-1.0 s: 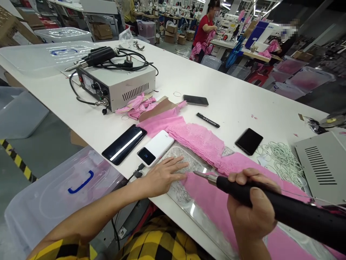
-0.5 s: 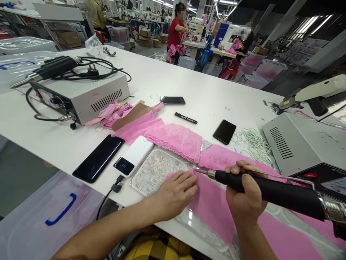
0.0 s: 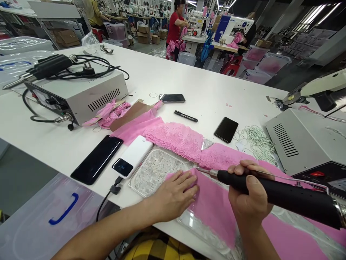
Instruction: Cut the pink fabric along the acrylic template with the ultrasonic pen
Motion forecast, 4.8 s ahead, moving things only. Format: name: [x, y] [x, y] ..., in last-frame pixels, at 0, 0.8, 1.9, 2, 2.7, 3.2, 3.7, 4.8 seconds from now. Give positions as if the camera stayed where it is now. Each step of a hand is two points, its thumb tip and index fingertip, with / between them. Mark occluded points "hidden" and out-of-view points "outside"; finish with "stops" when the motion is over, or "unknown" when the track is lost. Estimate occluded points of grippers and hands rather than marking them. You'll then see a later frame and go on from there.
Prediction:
black ultrasonic pen: [276, 193] [274, 192] outside outside outside outside outside outside
left hand: [195, 199]/[198, 187] [195, 197]/[198, 187] [237, 237]/[239, 216] [237, 237]/[239, 217] [239, 252]/[241, 233] outside/[240, 246] outside/[239, 247] [228, 243]/[231, 225]
right hand: [247, 176]/[251, 171] [240, 173]/[242, 172] outside/[345, 227] [342, 238]/[343, 225] outside outside outside outside

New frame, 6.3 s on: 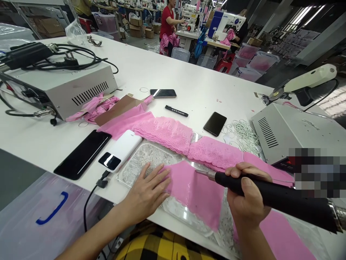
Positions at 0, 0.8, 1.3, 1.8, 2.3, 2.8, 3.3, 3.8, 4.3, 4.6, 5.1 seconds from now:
black ultrasonic pen: [273, 194] [243, 178] [233, 177] [222, 177] [231, 188] [225, 185] [210, 183] [209, 182] outside outside outside
left hand: [167, 190]/[173, 179] [157, 192]/[163, 181] [157, 193]/[162, 182] [157, 194]/[161, 182] [147, 189]/[152, 186] [154, 194]/[160, 184] [154, 196]/[159, 184] [154, 194]/[160, 184] [189, 206]/[198, 203] [251, 235]/[249, 225] [261, 242]/[260, 224]
right hand: [242, 177]/[245, 175] [216, 164]/[220, 161] [211, 165]/[214, 162] [200, 165]/[204, 164] [219, 178]/[221, 172] [199, 170]/[201, 165] [186, 171]/[189, 168] [186, 171]/[189, 169] outside outside/[345, 216] [329, 216]/[327, 208]

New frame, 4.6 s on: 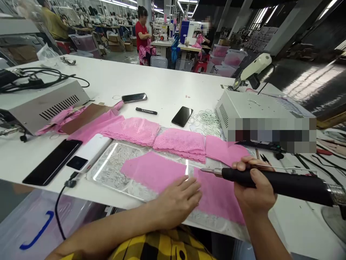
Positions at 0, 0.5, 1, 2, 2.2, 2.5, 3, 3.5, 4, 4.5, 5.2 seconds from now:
black ultrasonic pen: [276, 183] [266, 179] [261, 177] [265, 187] [265, 190] [261, 189] [317, 207] [297, 197] [329, 210] [329, 214] outside
left hand: [199, 201]/[201, 194] [212, 207]/[213, 193] [214, 208]/[212, 193] [200, 225]/[198, 211] [200, 225]/[198, 212] [198, 226]/[197, 213] [201, 201]/[204, 184] [203, 202]/[205, 182] [202, 200]/[205, 182] [200, 197]/[205, 182] [198, 194]/[205, 181]
right hand: [252, 171]/[251, 165] [244, 169]/[244, 163] [239, 167]/[241, 165] [248, 181]/[246, 174] [249, 184]/[245, 177] [243, 183]/[241, 179] [297, 193]/[297, 187] [273, 184]/[274, 178] [296, 192]/[297, 188] [295, 196]/[297, 192] [322, 207]/[327, 204]

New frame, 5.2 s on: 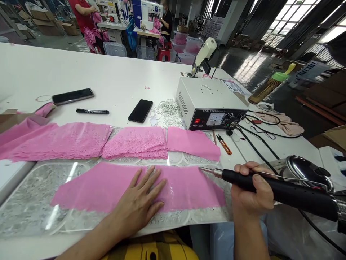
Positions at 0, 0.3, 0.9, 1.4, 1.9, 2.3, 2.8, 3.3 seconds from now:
black ultrasonic pen: [277, 191] [275, 188] [294, 204] [293, 202] [307, 216] [313, 218] [330, 238] [340, 247]
right hand: [253, 177]/[256, 174] [249, 174]/[251, 172] [267, 189]/[269, 185] [265, 187]/[266, 184] [282, 203]/[282, 197] [286, 203]/[285, 198] [304, 221]/[303, 213] [313, 229]/[312, 222]

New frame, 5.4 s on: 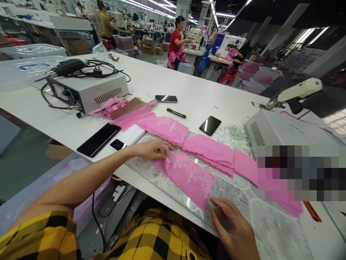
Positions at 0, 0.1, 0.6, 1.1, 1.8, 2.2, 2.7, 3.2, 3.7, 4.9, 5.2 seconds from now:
pink lace fabric piece: [187, 176] [187, 176] [185, 175] [188, 167] [203, 146] [207, 148] stops
left hand: [166, 157]/[166, 160] [163, 158]/[164, 162] [154, 166]/[161, 163] [161, 143]/[161, 146] [156, 127]/[156, 127] [191, 146]/[189, 148] [196, 141]/[194, 141] [188, 153]/[189, 150] [193, 139]/[192, 143] [182, 154]/[181, 153] [189, 150]/[189, 146]
right hand: [213, 209]/[211, 201] [204, 205]/[202, 196] [198, 209]/[197, 196] unknown

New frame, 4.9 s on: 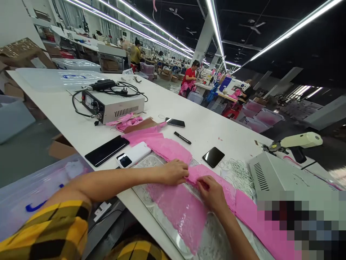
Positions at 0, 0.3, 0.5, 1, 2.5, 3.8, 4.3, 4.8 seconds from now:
pink lace fabric piece: [208, 179] [213, 180] [217, 183] [227, 190] [255, 198] stops
plain pink fabric piece: hidden hidden hidden hidden outside [284, 239] [271, 225] [269, 223]
left hand: [184, 181]/[183, 180] [191, 179]/[192, 174] [192, 178]/[194, 173] [193, 175]/[192, 174] outside [254, 218]/[252, 212] unknown
right hand: [197, 180]/[197, 181] [200, 179]/[198, 183] [201, 178]/[199, 183] [199, 176]/[197, 175] outside outside [281, 245]/[271, 239] [271, 237]/[269, 231]

